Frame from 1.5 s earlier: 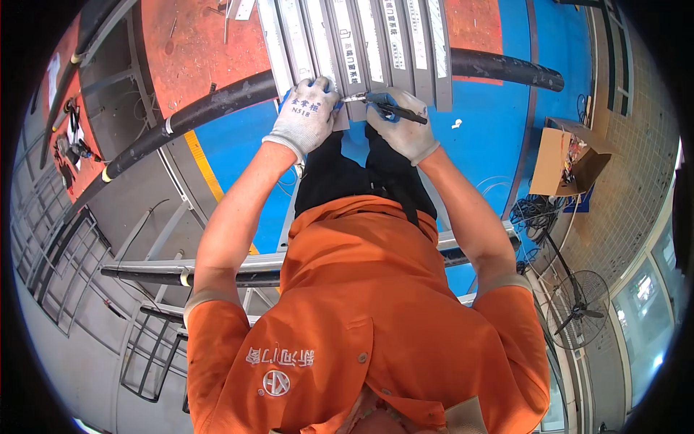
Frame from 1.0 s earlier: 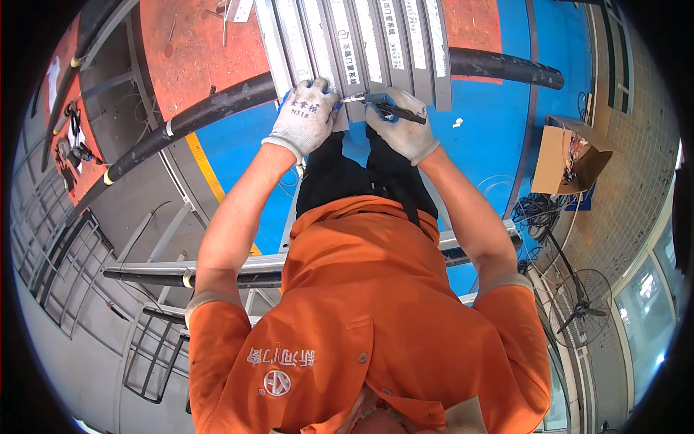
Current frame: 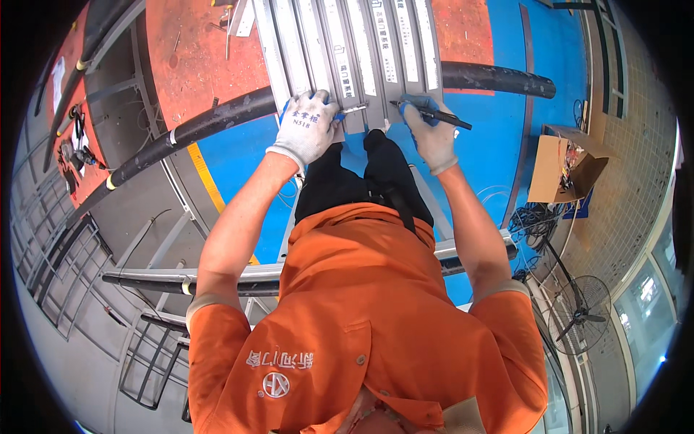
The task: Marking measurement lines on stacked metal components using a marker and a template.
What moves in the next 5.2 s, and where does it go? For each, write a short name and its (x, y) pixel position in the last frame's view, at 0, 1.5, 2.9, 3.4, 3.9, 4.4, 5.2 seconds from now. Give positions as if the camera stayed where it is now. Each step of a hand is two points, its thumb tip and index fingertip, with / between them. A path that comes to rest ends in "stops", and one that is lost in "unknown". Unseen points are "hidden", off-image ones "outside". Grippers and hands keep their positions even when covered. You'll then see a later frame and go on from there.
black marker pen: (434, 114) (411, 122) (409, 121) (471, 112) (462, 115) (442, 117) (433, 119)
blue tape measure: (335, 116) (351, 116) (351, 115) (353, 108) (358, 103) (367, 109) (369, 109)
left hand: (333, 121)/(333, 110) (344, 121)/(346, 113) (343, 121)/(346, 112) (352, 114)/(351, 105) (358, 109)/(360, 98) (362, 111)/(364, 102) (365, 114)/(364, 105)
right hand: (404, 106)/(401, 100) (389, 121)/(388, 111) (388, 120)/(387, 109) (445, 103)/(442, 95) (437, 111)/(433, 106) (418, 115)/(416, 106) (409, 117)/(410, 108)

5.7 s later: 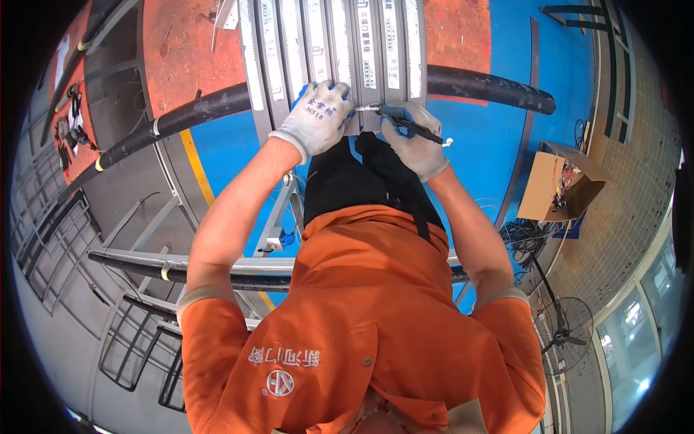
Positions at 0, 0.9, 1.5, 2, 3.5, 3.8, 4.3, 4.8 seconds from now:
black marker pen: (413, 127) (434, 119) (439, 124) (437, 121) (430, 117) (464, 121) (459, 132) (454, 131)
blue tape measure: (349, 112) (348, 110) (367, 108) (368, 103) (368, 102) (367, 102) (386, 109) (388, 110)
left hand: (344, 117)/(345, 107) (343, 115)/(344, 106) (362, 111)/(362, 102) (361, 106)/(362, 98) (360, 105)/(362, 98) (364, 105)/(365, 98) (381, 113)/(381, 105) (382, 112)/(382, 105)
right hand: (386, 123)/(388, 111) (403, 113)/(402, 105) (413, 118)/(413, 107) (412, 115)/(414, 105) (407, 113)/(409, 99) (436, 108)/(434, 101) (434, 123)/(432, 117) (430, 121)/(428, 114)

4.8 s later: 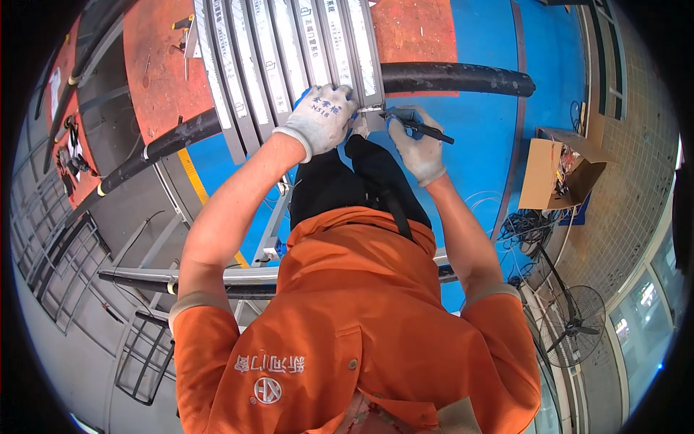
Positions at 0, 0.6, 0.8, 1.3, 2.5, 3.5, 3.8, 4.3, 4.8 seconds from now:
black marker pen: (421, 127) (418, 125) (418, 124) (419, 124) (544, 113) outside outside outside outside
blue tape measure: (352, 114) (352, 113) (353, 114) (352, 113) (431, 80) (364, 14) (236, 33) (216, 42) (234, 43)
left hand: (346, 117)/(347, 110) (347, 119)/(347, 109) (347, 120)/(347, 110) (348, 117)/(347, 109) (433, 67)/(427, 76) outside (204, 22)/(216, 28) (201, 28)/(209, 30) (220, 31)/(230, 32)
right hand: (394, 120)/(392, 112) (391, 118)/(392, 109) (391, 118)/(392, 110) (391, 117)/(392, 108) (534, 94)/(533, 83) (546, 4)/outside outside outside outside

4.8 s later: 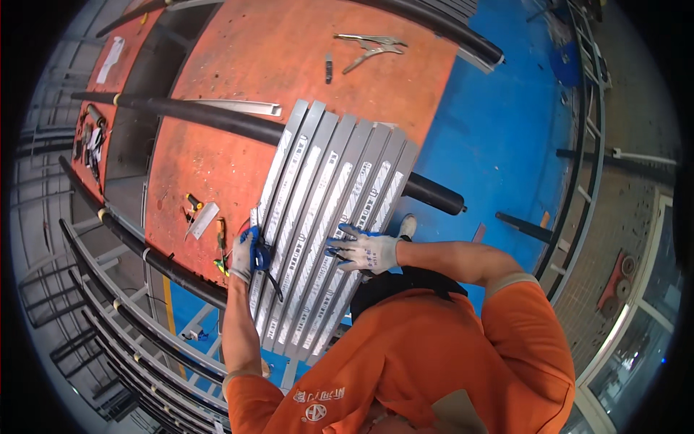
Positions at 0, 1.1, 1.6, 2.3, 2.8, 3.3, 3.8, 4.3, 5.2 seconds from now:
black marker pen: (345, 258) (346, 202) (335, 164) (332, 137) stops
blue tape measure: (259, 252) (290, 121) stops
left hand: (254, 229)/(260, 234) (287, 120)/(293, 116) stops
right hand: (366, 268)/(341, 266) (336, 207)/(333, 187) (319, 159)/(315, 139) (312, 132)/(315, 126) stops

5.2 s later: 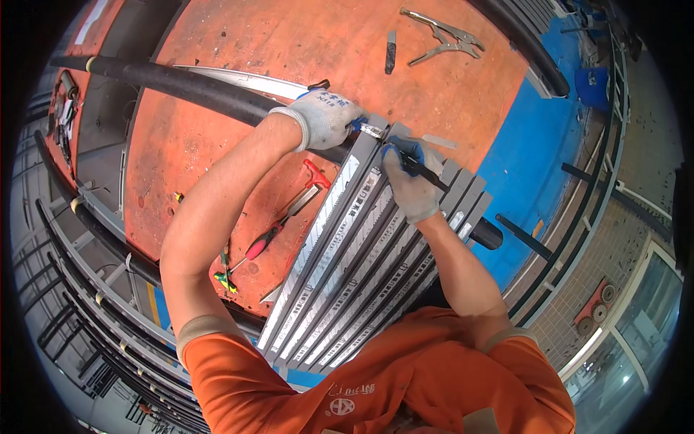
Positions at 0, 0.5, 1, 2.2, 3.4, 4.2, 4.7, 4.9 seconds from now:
black marker pen: (419, 168) (432, 173) (417, 165) (427, 175) (466, 185) (440, 201) stops
blue tape measure: (354, 126) (377, 138) (354, 125) (351, 123) (358, 125) (364, 136) stops
left hand: (349, 128)/(354, 124) (371, 139)/(381, 131) (353, 125)/(358, 115) (344, 125)/(358, 116) (355, 129)/(366, 120) (364, 148)/(376, 143) stops
right hand: (389, 152)/(393, 145) (423, 155)/(424, 142) (406, 148)/(406, 135) (400, 161)/(407, 143) (436, 167)/(438, 157) (415, 190)/(420, 177) (414, 184)/(421, 173) (413, 182)/(421, 172)

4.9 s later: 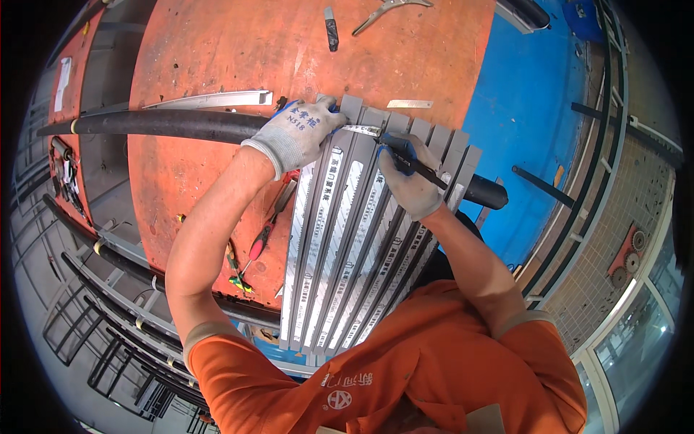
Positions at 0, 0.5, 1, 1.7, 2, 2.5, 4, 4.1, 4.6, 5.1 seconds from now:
black marker pen: (414, 164) (412, 163) (411, 163) (409, 162) (412, 160) (444, 167) (432, 163) (431, 162) (430, 161) (451, 156)
blue tape measure: (323, 118) (324, 118) (324, 118) (324, 118) (325, 117) (337, 113) (343, 116) stops
left hand: (326, 135)/(339, 123) (325, 135)/(340, 124) (325, 133)/(339, 123) (327, 135)/(340, 123) (327, 135)/(340, 123) (340, 130)/(356, 117) stops
right hand: (384, 154)/(389, 141) (382, 153)/(387, 138) (381, 153)/(387, 136) (379, 153)/(384, 141) (382, 151)/(386, 138) (420, 158)/(422, 145) (402, 153)/(408, 142) (402, 153)/(408, 142) (400, 154)/(407, 143) (425, 148)/(428, 138)

